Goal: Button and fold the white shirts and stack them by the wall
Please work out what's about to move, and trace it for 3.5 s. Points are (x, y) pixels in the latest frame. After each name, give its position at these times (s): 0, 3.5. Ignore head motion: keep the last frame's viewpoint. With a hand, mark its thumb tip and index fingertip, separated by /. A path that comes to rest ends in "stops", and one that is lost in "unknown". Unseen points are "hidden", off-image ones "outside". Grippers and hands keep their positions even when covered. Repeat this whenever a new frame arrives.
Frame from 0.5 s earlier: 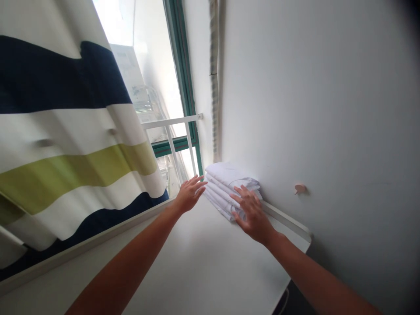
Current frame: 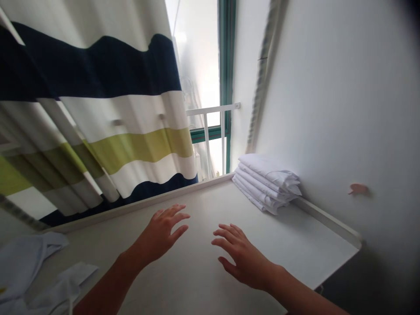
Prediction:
white button-up shirt: (33, 278) (186, 308)
left hand: (186, 225)/(190, 216) outside
right hand: (224, 257)/(212, 246) (279, 227)/(272, 223)

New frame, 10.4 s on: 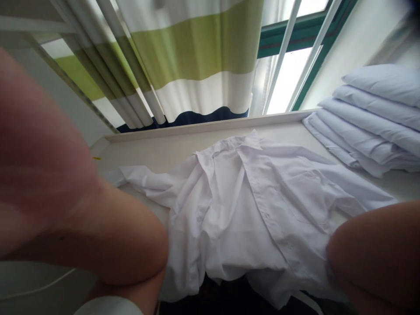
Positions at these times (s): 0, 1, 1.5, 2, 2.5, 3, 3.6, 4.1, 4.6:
white button-up shirt: (240, 214) (240, 214) (227, 213) (225, 208) (218, 209) (224, 216) (230, 219) stops

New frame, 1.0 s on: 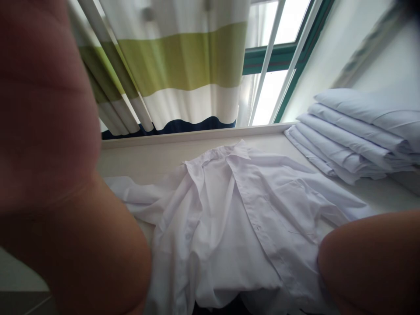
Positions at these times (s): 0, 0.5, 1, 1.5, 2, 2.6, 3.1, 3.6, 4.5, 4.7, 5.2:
white button-up shirt: (230, 227) (219, 225) (217, 219) (209, 222) (217, 229) (223, 232) (223, 233) (222, 231) (220, 234) stops

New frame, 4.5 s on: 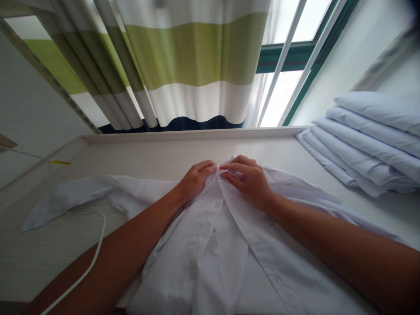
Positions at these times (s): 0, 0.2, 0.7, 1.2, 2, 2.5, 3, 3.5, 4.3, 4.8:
left hand: (218, 166)/(216, 176) (221, 169)/(219, 177) (221, 174)/(218, 178) (225, 175)/(220, 180) (223, 176)/(219, 178) (219, 166)/(217, 174) (222, 171)/(218, 178) (222, 169)/(217, 180) (224, 173)/(221, 182) (224, 173)/(223, 183)

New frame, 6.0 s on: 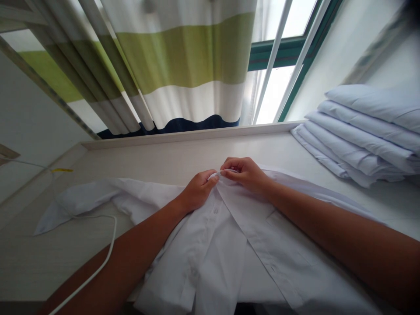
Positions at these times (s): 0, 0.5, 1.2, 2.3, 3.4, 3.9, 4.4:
left hand: (221, 175)/(221, 185) (221, 178)/(221, 188) (223, 179)/(224, 187) (219, 173)/(221, 182) (218, 173)/(218, 185) (218, 174)/(214, 188) (219, 174)/(213, 188)

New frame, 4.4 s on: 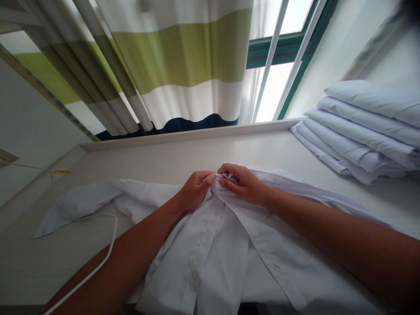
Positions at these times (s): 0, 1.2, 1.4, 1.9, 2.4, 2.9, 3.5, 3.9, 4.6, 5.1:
left hand: (219, 174)/(212, 188) (217, 172)/(216, 184) (217, 173)/(217, 185) (217, 172)/(216, 186) (225, 181)/(217, 185) (226, 185)/(217, 187) (226, 182)/(219, 183) (226, 180)/(219, 183) (219, 172)/(216, 177) (201, 174)/(204, 171)
right hand: (219, 181)/(219, 181) (220, 175)/(218, 175) (220, 175)/(218, 177) (221, 175)/(219, 176) (221, 174)/(220, 175) (221, 175)/(220, 178) (224, 176)/(223, 174) (221, 174)/(222, 173) (221, 171)/(221, 167) (229, 161)/(231, 157)

